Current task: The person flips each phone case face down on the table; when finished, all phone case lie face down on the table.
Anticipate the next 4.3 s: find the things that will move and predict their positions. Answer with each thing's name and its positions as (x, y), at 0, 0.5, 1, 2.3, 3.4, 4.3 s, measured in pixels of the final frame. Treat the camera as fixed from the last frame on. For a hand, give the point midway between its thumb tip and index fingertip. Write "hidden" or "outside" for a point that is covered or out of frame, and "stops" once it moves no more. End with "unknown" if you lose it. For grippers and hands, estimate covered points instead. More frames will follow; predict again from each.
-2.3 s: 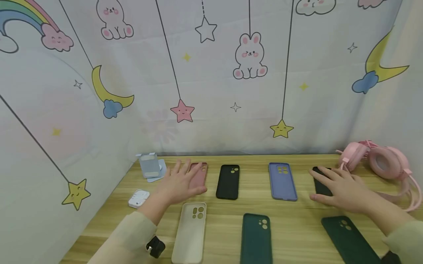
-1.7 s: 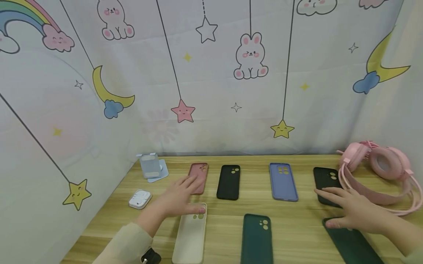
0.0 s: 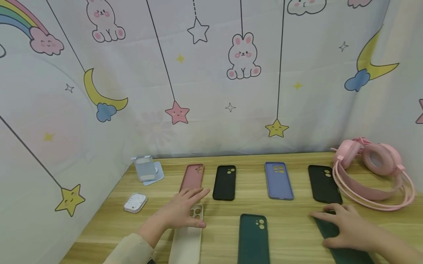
dark green phone case: (342, 240) (335, 243) (334, 246) (334, 242) (331, 239) (329, 236)
left hand: (204, 205) (204, 205) (224, 206) (303, 231) (312, 234) (313, 227)
right hand: (309, 228) (309, 226) (310, 232) (328, 233) stops

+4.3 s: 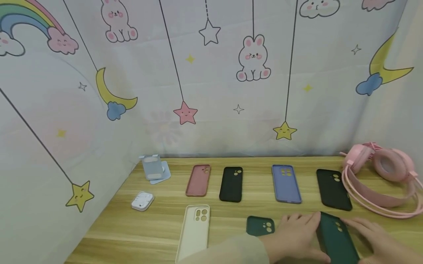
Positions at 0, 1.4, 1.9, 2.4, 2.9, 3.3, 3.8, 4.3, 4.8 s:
dark green phone case: (338, 241) (341, 237) (341, 237) (343, 238) (349, 239) (350, 240) (352, 242) (350, 243) (348, 245)
left hand: (322, 231) (330, 226) (332, 226) (337, 229) (339, 237) (343, 237) (340, 242) (334, 244) (335, 245)
right hand: (337, 236) (332, 221) (333, 221) (335, 221) (343, 220) (344, 220) (352, 224) (358, 232) (350, 239)

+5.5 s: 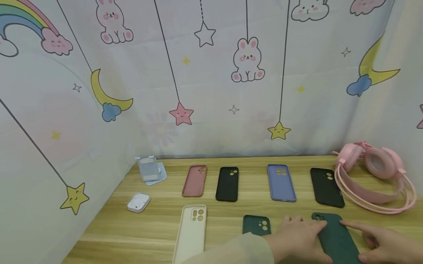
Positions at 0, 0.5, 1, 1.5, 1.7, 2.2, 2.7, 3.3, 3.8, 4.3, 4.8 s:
left hand: (326, 238) (315, 227) (279, 214) (260, 220) (252, 223) (243, 232) (241, 228) stops
right hand: (341, 234) (335, 229) (306, 219) (283, 220) (279, 220) (263, 230) (259, 234) (258, 234) (260, 232) stops

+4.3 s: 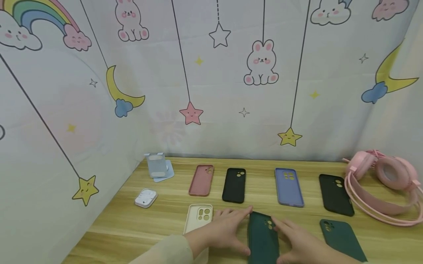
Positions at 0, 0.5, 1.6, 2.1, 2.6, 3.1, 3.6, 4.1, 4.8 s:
dark green phone case: (264, 240) (263, 241) (265, 236) (264, 235) (266, 233) (269, 233) (269, 233) (272, 234) (267, 236)
left hand: (248, 226) (248, 228) (250, 224) (253, 219) (259, 216) (262, 218) (263, 226) (262, 232) (257, 235)
right hand: (267, 235) (268, 237) (269, 230) (266, 220) (261, 222) (263, 224) (264, 222) (276, 223) (272, 233)

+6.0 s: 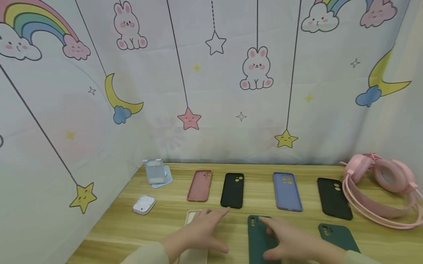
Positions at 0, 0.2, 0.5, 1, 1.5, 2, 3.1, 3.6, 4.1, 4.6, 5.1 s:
cream phone case: (194, 240) (194, 240) (194, 240) (194, 241) (194, 240) (195, 239) (200, 236) (203, 233) (199, 233) (202, 233) (209, 232)
left hand: (227, 226) (219, 226) (204, 224) (187, 227) (180, 232) (181, 232) (189, 225) (195, 223) (193, 224) (198, 223) (205, 225)
right hand: (256, 233) (240, 231) (220, 227) (200, 230) (196, 236) (200, 234) (196, 217) (197, 217) (193, 217) (198, 217) (207, 216)

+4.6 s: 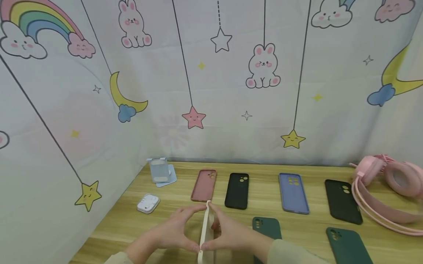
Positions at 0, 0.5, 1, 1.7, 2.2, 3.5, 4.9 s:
cream phone case: (206, 234) (213, 234) (216, 234) (217, 235) (210, 238) (199, 241) (199, 241)
left hand: (201, 224) (209, 226) (212, 227) (212, 228) (207, 231) (199, 224) (195, 182)
right hand: (202, 218) (211, 217) (214, 219) (218, 223) (215, 233) (235, 216) (224, 182)

